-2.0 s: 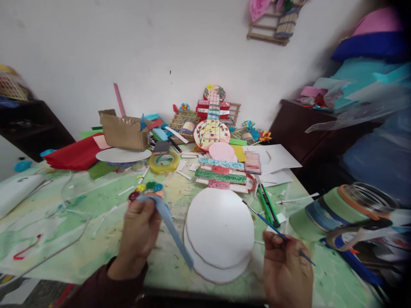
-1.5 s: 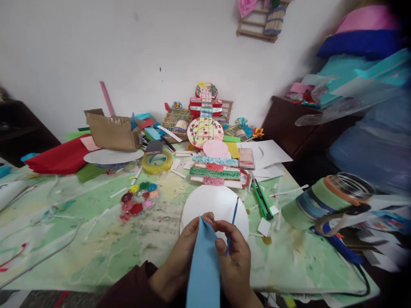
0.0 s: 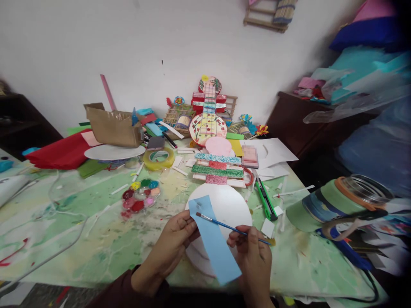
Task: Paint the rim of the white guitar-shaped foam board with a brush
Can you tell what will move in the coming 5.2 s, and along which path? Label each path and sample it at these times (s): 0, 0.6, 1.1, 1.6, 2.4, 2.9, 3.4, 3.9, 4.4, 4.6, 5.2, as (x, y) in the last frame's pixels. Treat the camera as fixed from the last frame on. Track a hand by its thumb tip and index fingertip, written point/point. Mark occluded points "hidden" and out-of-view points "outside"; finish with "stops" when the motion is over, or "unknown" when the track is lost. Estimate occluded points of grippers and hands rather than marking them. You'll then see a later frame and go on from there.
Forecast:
light blue paper strip: (213, 240) (213, 232) (209, 221) (217, 218) (221, 243) (221, 231) (221, 221) (213, 213) (203, 222) (203, 220) (209, 215)
blue paintbrush: (232, 228) (250, 259) (242, 256) (238, 246) (266, 253) (288, 258) (247, 252) (238, 247) (226, 242) (226, 241) (238, 251)
left hand: (204, 220)/(206, 213) (196, 223)/(196, 223) (191, 222)/(190, 227) (200, 238)/(203, 237) (197, 243)/(195, 251) unknown
right hand: (252, 227)/(238, 230) (235, 245)/(219, 249) (257, 255)/(242, 249) (245, 245)/(232, 242) unknown

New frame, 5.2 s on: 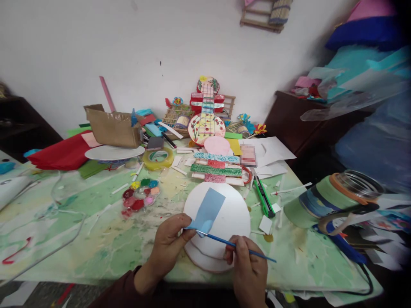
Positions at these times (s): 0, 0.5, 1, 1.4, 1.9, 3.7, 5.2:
light blue paper strip: (207, 212) (210, 211) (216, 220) (205, 213) (169, 152) stops
blue paintbrush: (235, 246) (246, 222) (238, 221) (251, 232) (269, 242) hidden (248, 226)
left hand: (198, 231)/(195, 232) (198, 225)/(196, 226) (191, 219)/(204, 228) (190, 214)/(186, 224) (190, 162)/(192, 160) (221, 269)/(216, 266) unknown
right hand: (237, 236)/(226, 252) (258, 222)/(242, 219) (242, 218)/(228, 211) (254, 233)/(241, 218) (269, 238)/(262, 228) (174, 133)/(174, 132) (241, 218)/(246, 206)

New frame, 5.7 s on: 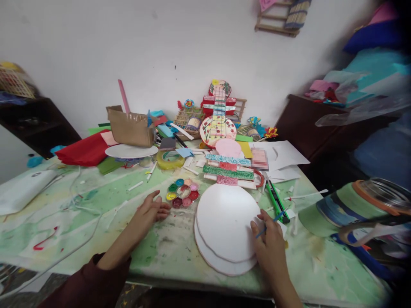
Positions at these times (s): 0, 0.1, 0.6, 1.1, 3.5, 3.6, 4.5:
blue paintbrush: (261, 231) (261, 232) (261, 232) (262, 230) hidden hidden (297, 185)
flower-shaped paint palette: (182, 193) (182, 194) (186, 192) (189, 191) (188, 182) stops
left hand: (164, 196)/(161, 191) (162, 196)/(159, 190) (166, 194)/(158, 186) (181, 210)/(185, 174) (227, 256)/(238, 228) (228, 256)/(239, 229) (227, 267)/(231, 250)

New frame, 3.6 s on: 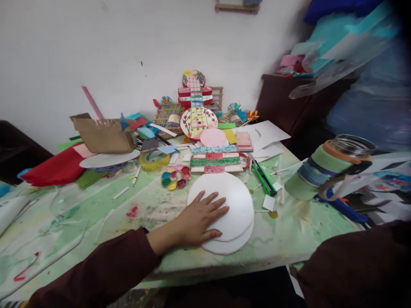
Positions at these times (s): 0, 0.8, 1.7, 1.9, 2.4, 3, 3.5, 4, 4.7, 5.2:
blue paintbrush: hidden (268, 153) (185, 182) (186, 182) (187, 181) (224, 173) (226, 177) (227, 176) (227, 174) (228, 173)
left hand: (222, 237)/(230, 210) (223, 247)/(226, 231) (230, 235)/(228, 230) (231, 235)/(228, 230) (232, 235)/(227, 231) (227, 231)/(226, 228) (225, 230)/(225, 228) (224, 231)/(225, 230) (222, 232)/(227, 230) (222, 234)/(226, 230)

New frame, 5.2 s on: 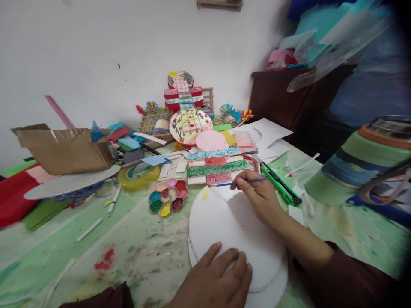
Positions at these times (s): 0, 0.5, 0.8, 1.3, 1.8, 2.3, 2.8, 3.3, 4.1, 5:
blue paintbrush: (239, 183) (236, 184) (232, 189) (232, 191) (233, 192) (232, 191) (231, 192) (231, 189) (227, 193) (181, 202)
left hand: (246, 283)/(248, 270) (246, 282)/(249, 270) (246, 283)/(249, 270) (248, 288)/(248, 270) (254, 300)/(248, 270) outside/(249, 271) outside/(248, 271) outside/(249, 271) (252, 304)/(248, 274) (248, 280)/(244, 268)
right hand: (236, 179)/(233, 190) (235, 180)/(232, 190) (234, 181)/(231, 193) (235, 183)/(234, 195) (236, 182)/(235, 196) (235, 182)/(234, 195) (232, 184)/(231, 196) (232, 184)/(229, 195) (230, 186)/(226, 196) (178, 198)/(178, 207)

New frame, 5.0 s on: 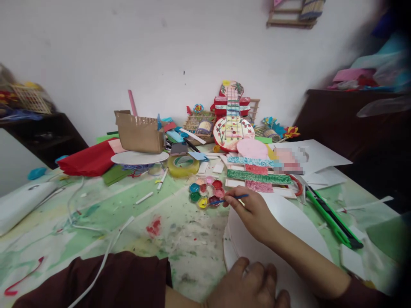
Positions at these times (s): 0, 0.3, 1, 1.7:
blue paintbrush: (228, 199) (229, 199) (282, 205) (276, 205)
left hand: (286, 304)/(280, 290) (285, 303)/(278, 287) (284, 300)/(282, 294) (282, 297)/(284, 293)
right hand: (227, 195)/(224, 204) (228, 195)/(226, 202) (290, 200)/(281, 206) (284, 198)/(277, 210)

